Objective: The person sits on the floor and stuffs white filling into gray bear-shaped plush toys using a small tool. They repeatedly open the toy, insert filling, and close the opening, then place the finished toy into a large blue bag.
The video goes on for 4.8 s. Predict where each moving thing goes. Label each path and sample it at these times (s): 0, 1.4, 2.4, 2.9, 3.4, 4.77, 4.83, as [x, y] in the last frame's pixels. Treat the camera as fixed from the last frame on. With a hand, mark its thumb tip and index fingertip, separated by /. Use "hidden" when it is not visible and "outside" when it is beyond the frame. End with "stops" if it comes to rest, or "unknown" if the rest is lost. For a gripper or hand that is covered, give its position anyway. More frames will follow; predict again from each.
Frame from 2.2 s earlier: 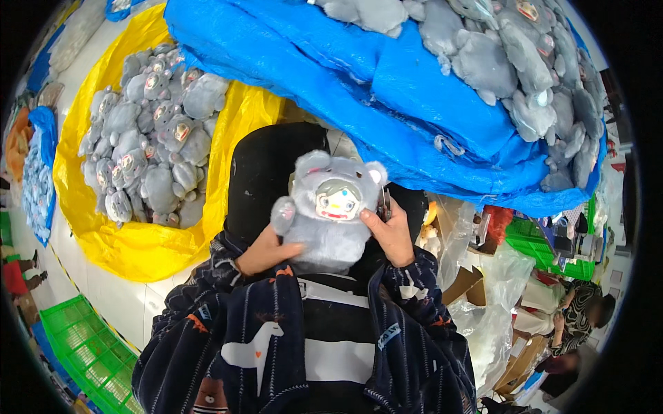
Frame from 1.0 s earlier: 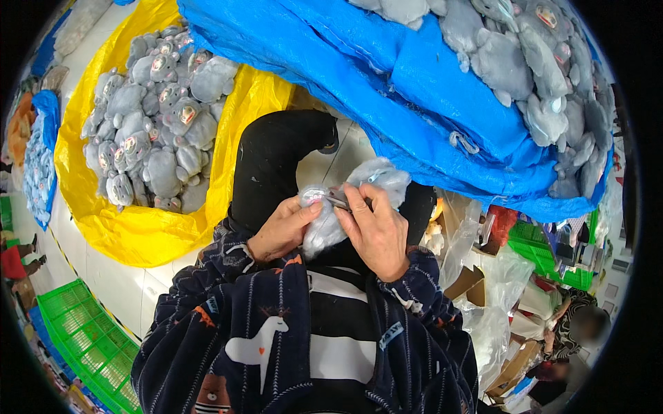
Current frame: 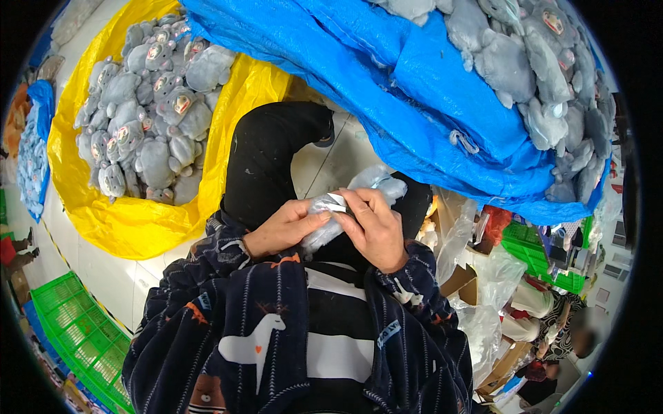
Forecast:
gray bear plush toy: [347, 207] [340, 223] [338, 224] [341, 221] [333, 208] [317, 184] [316, 181]
small metal thread snips: [331, 206] [344, 212] [382, 206] [388, 203] [379, 197] [303, 202] [304, 207]
left hand: [326, 215]/[338, 215] [340, 222]/[346, 229] [326, 223]/[332, 228] [326, 225]/[335, 216] [316, 210]/[327, 206] [281, 179]/[297, 175] [274, 175]/[290, 172]
right hand: [338, 216]/[343, 193] [353, 220]/[350, 196] [363, 210]/[371, 182] [365, 192]/[372, 190] [370, 194]/[375, 188] [304, 207]/[306, 192] [299, 216]/[301, 203]

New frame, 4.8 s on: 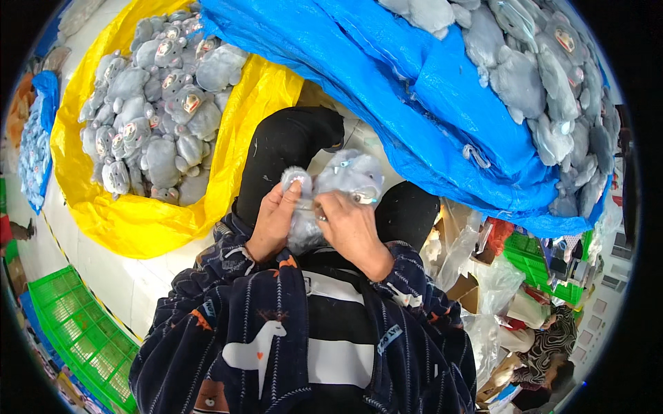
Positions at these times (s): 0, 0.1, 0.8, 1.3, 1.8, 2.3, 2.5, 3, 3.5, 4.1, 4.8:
gray bear plush toy: [331, 193] [331, 189] [338, 183] [312, 143] [329, 162] [333, 172] [334, 181] [374, 208] [360, 209] [365, 208] [367, 210]
small metal thread snips: [317, 210] [317, 215] [409, 182] [324, 257] [369, 216] [409, 182] [413, 187] [409, 233] [404, 228] [401, 223] [400, 223]
left hand: [296, 186]/[311, 182] [289, 182]/[304, 179] [316, 193]/[327, 186] [297, 160]/[316, 150] [303, 177]/[311, 156] [304, 183]/[309, 163] [301, 188]/[300, 163] [381, 228]/[384, 224] [381, 225]/[379, 227] [388, 231]/[374, 228] [386, 236]/[373, 231]
right hand: [318, 215]/[321, 200] [312, 224]/[315, 211] [391, 179]/[393, 167] [328, 255]/[320, 237] [361, 216]/[367, 208] [400, 183]/[403, 168] [385, 189]/[386, 178] [395, 227]/[397, 218] [399, 237]/[413, 223] [401, 231]/[412, 214] [401, 235]/[407, 215]

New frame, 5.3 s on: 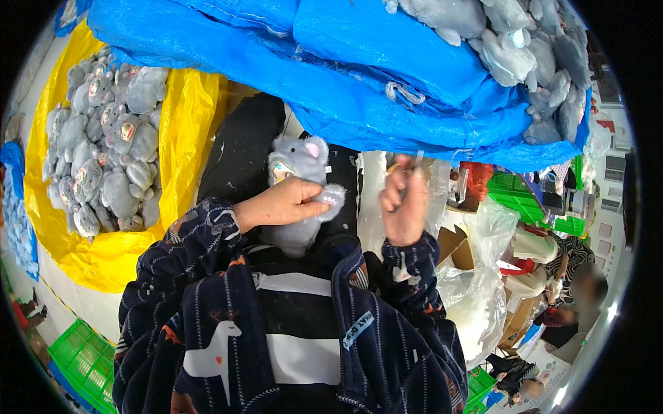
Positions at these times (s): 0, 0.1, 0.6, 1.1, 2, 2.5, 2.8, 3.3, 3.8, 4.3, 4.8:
gray bear plush toy: [298, 186] [298, 187] [300, 185] [275, 141] [300, 186] [303, 194] [299, 199] [294, 204] [295, 207] [304, 200] [296, 200]
small metal thread snips: [412, 171] [404, 181] [388, 193] [325, 181] [363, 195] [367, 193] [395, 191] [349, 227] [342, 232] [382, 208] [371, 215]
left hand: [327, 211]/[312, 209] [327, 210]/[311, 207] [327, 209]/[309, 206] [312, 192]/[305, 195] [312, 207]/[292, 136] [301, 222]/[300, 179] [290, 223]/[283, 196] [292, 225]/[279, 198] [295, 230]/[286, 205] [301, 225]/[299, 172] [291, 191]/[292, 177]
right hand: [402, 177]/[386, 164] [379, 186]/[380, 164] [377, 188]/[381, 179] [319, 193]/[328, 183] [349, 187]/[356, 176] [350, 194]/[349, 195] [382, 196]/[369, 192] [353, 237]/[350, 223] [347, 247]/[348, 231] [363, 215]/[356, 206] [352, 207]/[359, 194]

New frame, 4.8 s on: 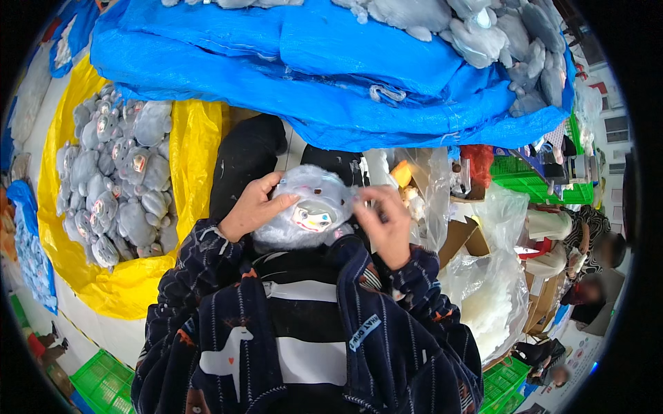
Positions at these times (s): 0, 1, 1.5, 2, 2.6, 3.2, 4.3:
gray bear plush toy: [306, 209] [78, 170] stops
gray bear plush toy: [404, 12] outside [389, 81] [297, 177] [280, 210] [290, 207] [296, 198]
small metal thread snips: [375, 209] [387, 27] [499, 124] hidden hidden [354, 182] [281, 219]
left hand: [298, 197]/[299, 185] [118, 186]/[105, 170] [289, 187]/[271, 126] [237, 181]/[240, 159] [269, 190]/[270, 179] [281, 190]/[277, 165] [265, 214]/[267, 195]
right hand: [356, 204]/[361, 192] [392, 30]/[403, 2] [449, 98]/[455, 80] [341, 207]/[345, 207] [317, 179]/[315, 179] [336, 178]/[331, 174] [290, 226]/[285, 196]

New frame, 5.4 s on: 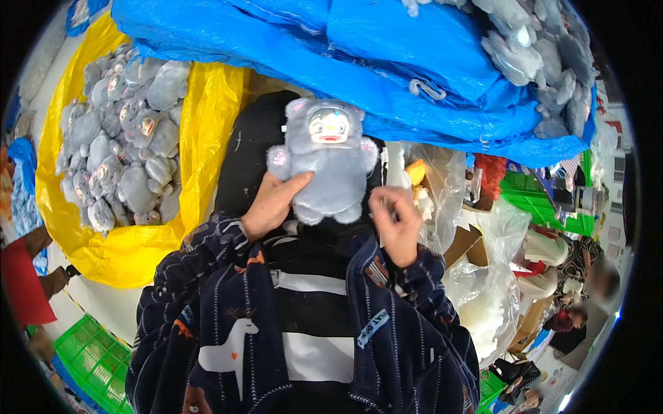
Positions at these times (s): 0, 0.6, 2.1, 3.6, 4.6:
gray bear plush toy: [324, 161] [323, 163] [330, 196] [346, 182] [338, 182]
small metal thread snips: [392, 211] [373, 202] [365, 203] [340, 232] [386, 172]
left hand: [309, 177]/[311, 157] [311, 179]/[314, 159] [307, 218]/[325, 207] [320, 202]/[323, 184] [312, 215]/[315, 186]
right hand: [374, 202]/[374, 194] [351, 207]/[366, 180] [351, 204]/[355, 200] [357, 234]/[347, 212] [376, 174]/[381, 170]

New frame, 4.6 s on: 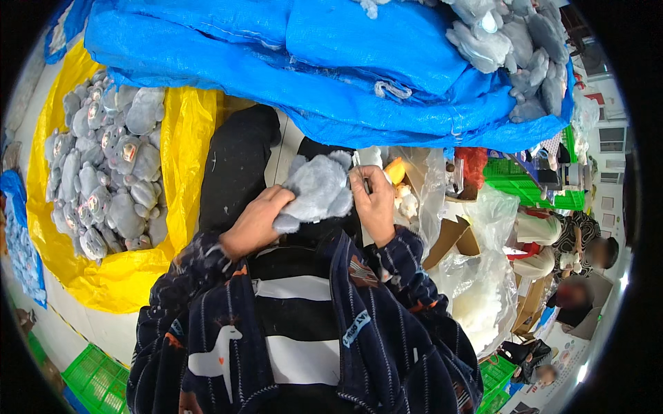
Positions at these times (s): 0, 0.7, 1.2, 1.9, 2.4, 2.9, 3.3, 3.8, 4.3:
gray bear plush toy: [316, 190] [307, 205] [253, 161] hidden hidden hidden hidden hidden hidden
gray bear plush toy: [480, 47] [480, 47] [480, 47] [445, 1] [312, 202] [311, 202] [318, 203] [309, 179] [319, 177]
small metal thread snips: [363, 176] [344, 177] [370, 192] [494, 29] [330, 218] [299, 201] [340, 204] [342, 202] [310, 219]
left hand: [294, 225]/[294, 197] [295, 244]/[308, 230] [233, 191]/[214, 163] [252, 168]/[255, 147] [295, 217]/[289, 186] [294, 237]/[293, 215] [299, 239]/[303, 207] [303, 224]/[312, 190] [296, 204]/[300, 169]
right hand: [353, 179]/[358, 174] [336, 187]/[339, 186] [350, 195]/[353, 178] [468, 23]/[471, 30] [325, 222]/[322, 206] [319, 211]/[320, 207] [331, 212]/[338, 211] [340, 185]/[335, 190] [321, 213]/[319, 194]

